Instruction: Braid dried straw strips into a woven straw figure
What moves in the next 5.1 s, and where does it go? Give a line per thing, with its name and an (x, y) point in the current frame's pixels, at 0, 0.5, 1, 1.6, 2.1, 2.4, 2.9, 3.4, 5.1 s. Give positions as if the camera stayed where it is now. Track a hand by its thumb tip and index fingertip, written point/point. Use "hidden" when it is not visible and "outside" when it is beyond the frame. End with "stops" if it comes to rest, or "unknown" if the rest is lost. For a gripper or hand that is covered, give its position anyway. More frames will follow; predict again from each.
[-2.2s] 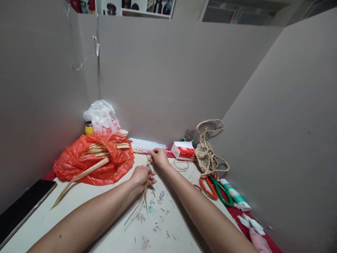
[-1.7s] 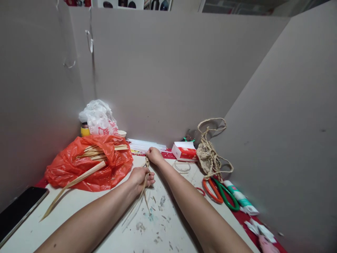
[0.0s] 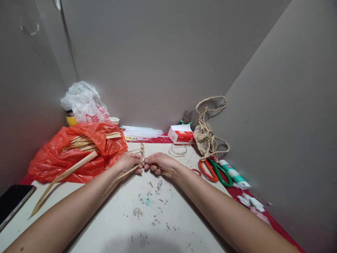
wide dried straw strip: (63, 176) (63, 176) (63, 176) (63, 176) (63, 176) (63, 176) (63, 176) (63, 176) (143, 190)
left hand: (144, 162)/(143, 159) (145, 163)/(143, 158) (141, 162)/(142, 162) (142, 163)/(141, 167) (146, 177)/(146, 178) (139, 156)/(140, 159) (142, 161)/(142, 165) (143, 161)/(142, 164) unknown
right hand: (146, 163)/(145, 164) (145, 160)/(146, 164) (142, 162)/(146, 164) (143, 161)/(146, 163) (143, 162)/(144, 165) (144, 162)/(145, 164) (144, 163)/(144, 166) (144, 164)/(146, 169) (135, 169)/(138, 154)

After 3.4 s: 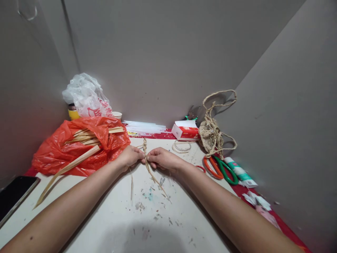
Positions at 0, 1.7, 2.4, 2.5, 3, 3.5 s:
wide dried straw strip: (67, 169) (144, 187) (161, 195) (160, 195) (160, 192) (151, 183)
right hand: (147, 159)/(148, 164) (138, 163)/(141, 149) (151, 164)/(152, 169) (148, 164)/(149, 170) (146, 165)/(147, 167) (147, 165)/(147, 171)

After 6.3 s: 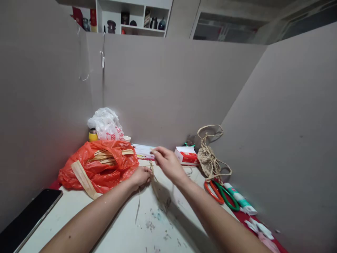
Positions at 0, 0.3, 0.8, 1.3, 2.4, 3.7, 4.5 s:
right hand: (151, 151)/(150, 156) (162, 172)/(164, 174) (154, 173)/(159, 174) (157, 174)/(158, 176) (157, 172)/(157, 178) (161, 165)/(160, 172) (155, 170)/(157, 178)

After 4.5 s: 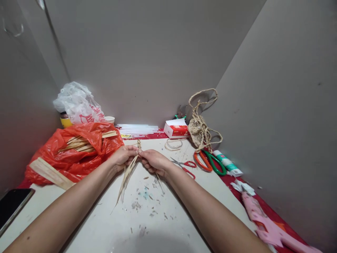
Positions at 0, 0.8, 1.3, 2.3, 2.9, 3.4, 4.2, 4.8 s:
left hand: (142, 152)/(140, 152) (141, 156)/(143, 155) (148, 164)/(150, 159) (140, 157)/(142, 162) (141, 157)/(138, 161) (142, 157)/(138, 161) (143, 157)/(139, 160) (144, 159)/(143, 163)
right hand: (139, 151)/(141, 159) (141, 154)/(141, 160) (142, 156)/(145, 159) (143, 159)/(145, 164) (146, 159)/(147, 165) (139, 165)/(139, 172) (141, 160)/(144, 163) (143, 159)/(146, 165)

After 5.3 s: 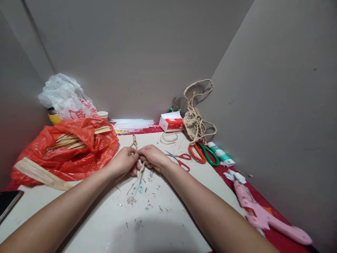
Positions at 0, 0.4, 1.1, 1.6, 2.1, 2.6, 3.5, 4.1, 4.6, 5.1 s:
wide dried straw strip: (43, 176) (43, 176) (43, 176) (43, 176) (45, 187) (53, 216) (136, 181) (136, 182) (108, 179) (72, 177)
left hand: (141, 157)/(141, 159) (142, 155)/(142, 158) (125, 152)/(117, 155) (57, 151)/(46, 160) (21, 170)/(0, 192) (65, 162)/(60, 157) (136, 155)/(130, 151) (138, 152)/(130, 147) unknown

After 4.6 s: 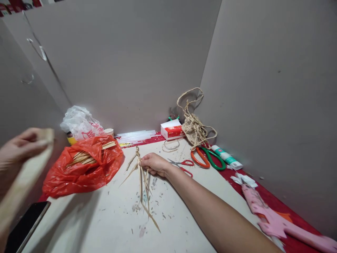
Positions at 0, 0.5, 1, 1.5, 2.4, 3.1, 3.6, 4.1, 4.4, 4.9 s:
wide dried straw strip: (114, 187) (87, 185) stops
thin dried straw strip: hidden hidden hidden hidden (134, 195) (134, 196) (126, 157) (60, 174) (72, 186) (72, 186)

